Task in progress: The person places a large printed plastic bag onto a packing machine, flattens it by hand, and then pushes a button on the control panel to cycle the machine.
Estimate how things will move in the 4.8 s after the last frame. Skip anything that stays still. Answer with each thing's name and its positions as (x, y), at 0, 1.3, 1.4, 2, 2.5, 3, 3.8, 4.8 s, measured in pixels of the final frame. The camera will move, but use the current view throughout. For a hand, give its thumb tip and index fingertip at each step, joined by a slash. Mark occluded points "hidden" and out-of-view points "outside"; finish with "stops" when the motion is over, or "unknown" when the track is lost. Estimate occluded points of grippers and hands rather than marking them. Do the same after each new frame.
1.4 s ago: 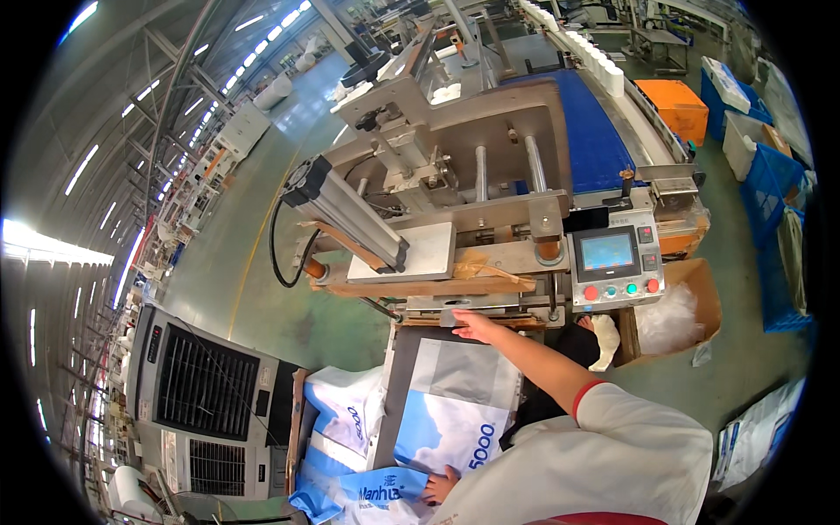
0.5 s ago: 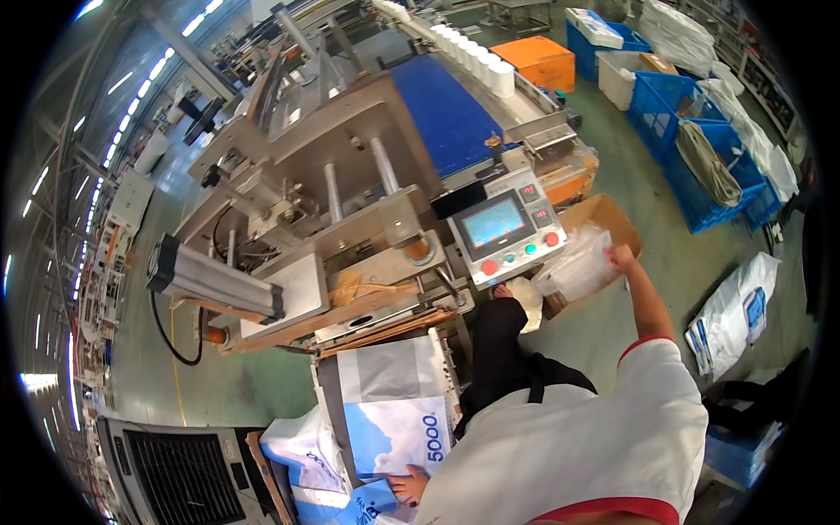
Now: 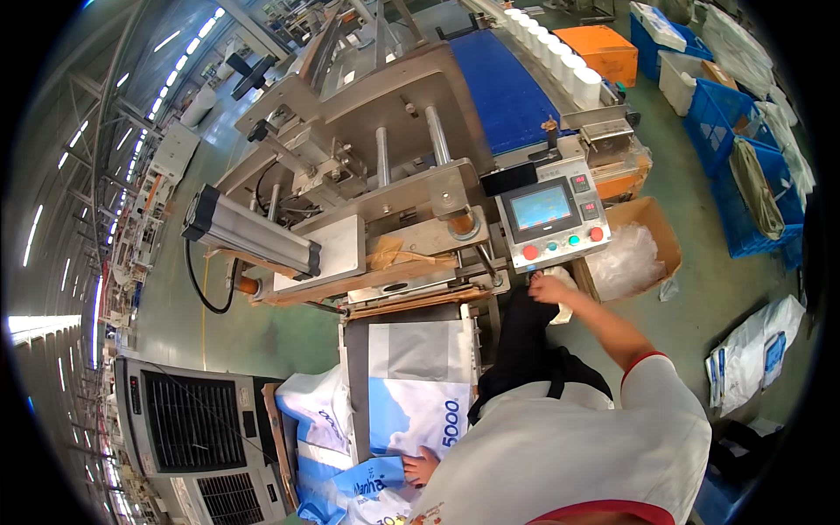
blue and white printed plastic bag: (413, 433) (397, 396) (400, 389) (397, 362) (394, 369) (394, 366) (408, 371) (410, 370)
left hand: (421, 452)/(401, 465) (341, 316)/(341, 322) (340, 313)/(339, 315) (347, 293)/(344, 296) (356, 286)/(351, 287) (354, 278)/(348, 279) (441, 325)/(421, 311) (433, 321)/(411, 309)
right hand: (533, 301)/(534, 297) (463, 285)/(463, 293) (463, 279)/(463, 280) (439, 227)/(443, 222) (436, 241)/(439, 235) (433, 228)/(435, 223) (471, 352)/(463, 337) (513, 345)/(508, 337)

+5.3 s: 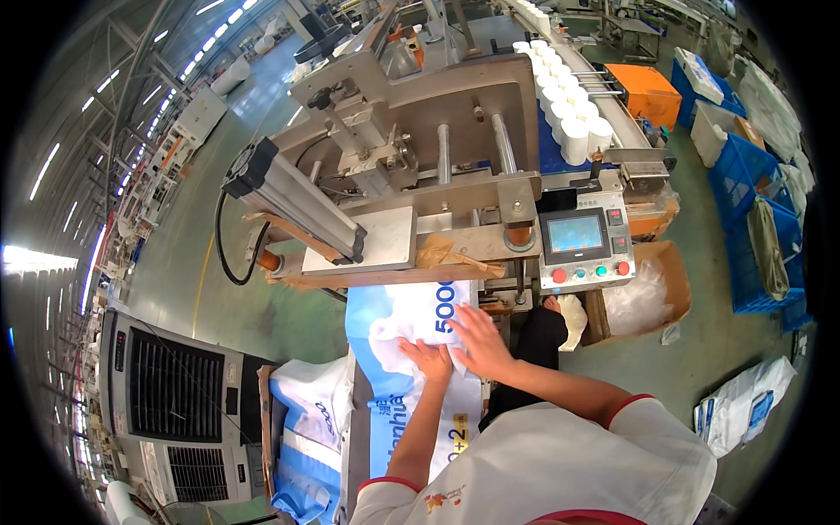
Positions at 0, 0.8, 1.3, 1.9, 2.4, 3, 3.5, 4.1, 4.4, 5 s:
blue and white printed plastic bag: (413, 367) (406, 380) (402, 384) (401, 383) (400, 381) (396, 418) (401, 431) (397, 428) (401, 418) (400, 392)
left hand: (442, 343)/(416, 335) (425, 319)/(401, 299) unknown
right hand: (455, 351)/(455, 321) (431, 352)/(433, 315) (431, 352)/(433, 314) (427, 349)/(431, 308) (421, 354)/(435, 301) (415, 378)/(424, 322) (418, 356)/(418, 328) (452, 366)/(468, 381) (453, 371)/(467, 386) (453, 330)/(467, 345)

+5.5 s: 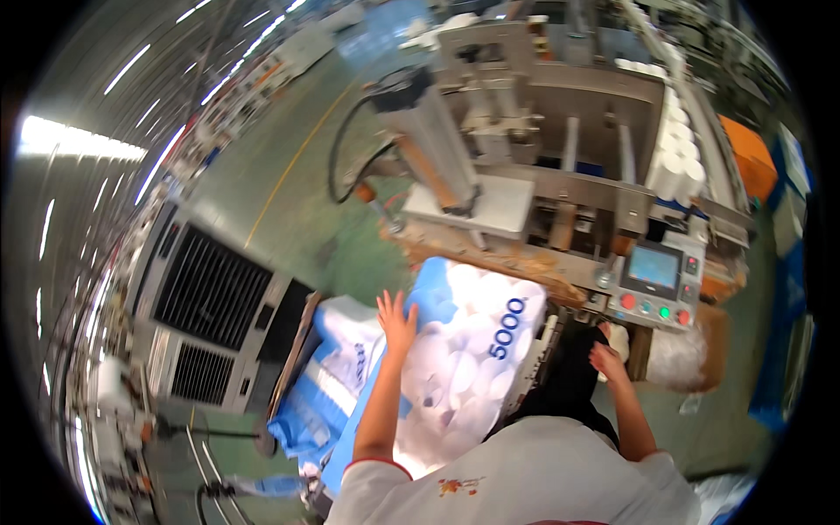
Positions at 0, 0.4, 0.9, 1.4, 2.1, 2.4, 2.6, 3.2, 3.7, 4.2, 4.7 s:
blue and white printed plastic bag: (332, 367) (329, 371) (335, 373) (451, 364) (454, 379) (451, 371) (452, 365) (417, 431) (424, 416) (431, 400) (437, 412)
clear plastic offcut strip: hidden hidden hidden hidden hidden hidden (531, 297) (531, 297) (514, 313) (702, 346) (726, 345)
left hand: (414, 309)/(396, 294) (370, 339)/(355, 336) (327, 366)/(338, 373) (534, 395)/(534, 372) (413, 386)/(389, 370) (433, 383)/(414, 360) unknown
right hand: (595, 343)/(591, 352) (594, 373)/(592, 376) (560, 368)/(559, 370) (596, 365)/(596, 364) (576, 362)/(577, 363) (568, 348)/(570, 353) (573, 346)/(576, 351) (521, 337)/(528, 320) (531, 347)/(530, 348) (714, 342)/(710, 342) (654, 345)/(663, 341)

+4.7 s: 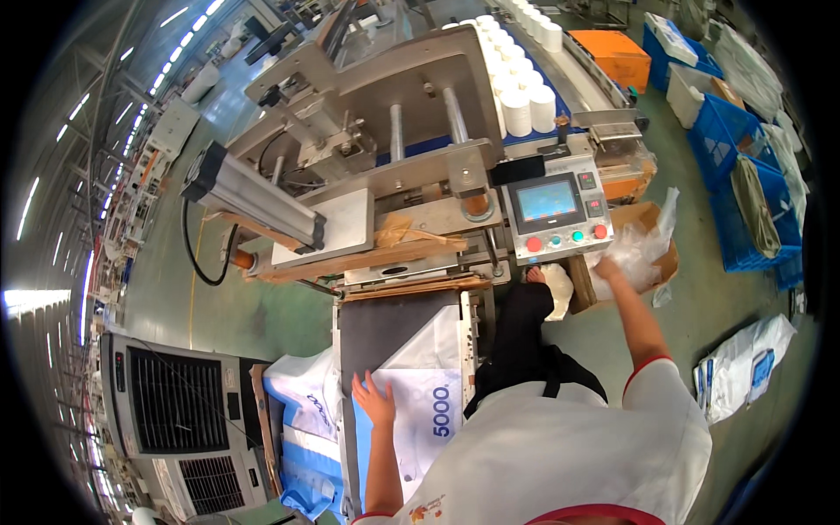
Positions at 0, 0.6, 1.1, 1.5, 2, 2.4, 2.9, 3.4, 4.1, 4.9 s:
blue and white printed plastic bag: (407, 427) (408, 416) (413, 414) (411, 410) (404, 412) (401, 401) (402, 368) (403, 353) (395, 350) (396, 345)
left hand: (389, 388)/(365, 378) (368, 376)/(372, 401) (379, 363)/(380, 362) (370, 351)/(352, 340) (408, 346)/(394, 323) (349, 328)/(333, 327) (330, 293)/(333, 296) (338, 283)/(339, 285) (351, 272)/(346, 275) (340, 268)/(333, 269)
right hand: (582, 268)/(589, 259) (425, 337)/(425, 321) (440, 322)/(427, 301) (443, 305)/(443, 296) (418, 324)/(412, 327) (457, 295)/(458, 296) (460, 241)/(455, 240) (460, 216)/(457, 213) (448, 221)/(439, 216) (444, 223)/(441, 210)

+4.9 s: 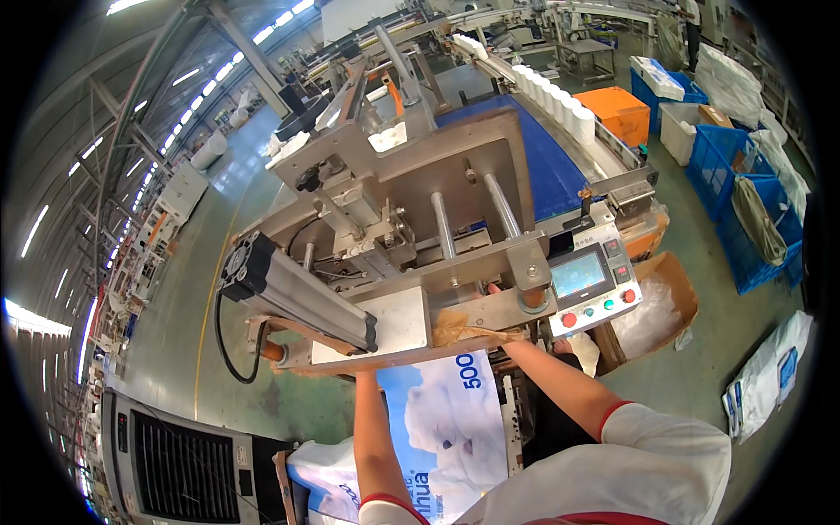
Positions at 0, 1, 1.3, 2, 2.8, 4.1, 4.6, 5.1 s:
blue and white printed plastic bag: (440, 427) (446, 429) (440, 434) (436, 446) (436, 444) (430, 454) (423, 457) (420, 489)
left hand: (378, 349)/(370, 349) (462, 397)/(436, 386) (461, 396)/(436, 386) (454, 401)/(422, 404) (443, 395)/(412, 380) (443, 397)/(411, 383) (444, 412)/(414, 397) (434, 414)/(405, 401)
right hand: (490, 304)/(486, 290) (470, 431)/(466, 399) (471, 431)/(467, 399) (481, 427)/(465, 411) (461, 440)/(456, 405) (458, 440)/(457, 398) (452, 449)/(449, 404) (442, 454)/(441, 407)

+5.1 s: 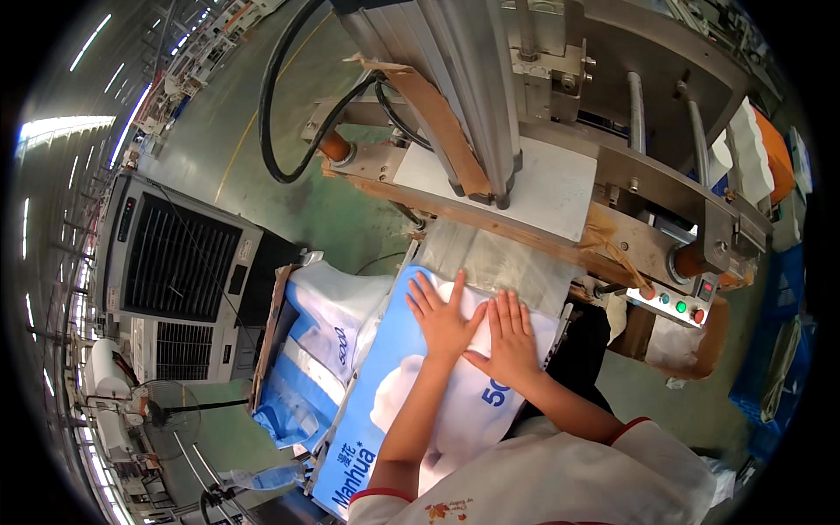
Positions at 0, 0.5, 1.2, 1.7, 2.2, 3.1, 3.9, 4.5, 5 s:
blue and white printed plastic bag: (427, 387) (431, 398) (434, 393) (441, 384) (437, 375) (437, 340) stops
blue and white printed plastic bag: (319, 341) (319, 341) (319, 341) (319, 341) (319, 341) (320, 317) (328, 322) (464, 367) (496, 337)
left hand: (482, 304)/(459, 273) (471, 296)/(444, 270) (481, 351)/(457, 325) (488, 335)/(466, 308) (493, 309)/(472, 283) (359, 323)/(343, 317) (317, 338)/(320, 335) (508, 404)/(521, 374) (524, 363)/(529, 331)
right hand: (467, 355)/(496, 302) (467, 348)/(489, 302) (517, 354)/(523, 361) (529, 331)/(533, 347) (556, 303)/(549, 317) (595, 385)/(591, 392) (588, 386)/(587, 393) (590, 344)/(567, 351) (606, 366)/(605, 363)

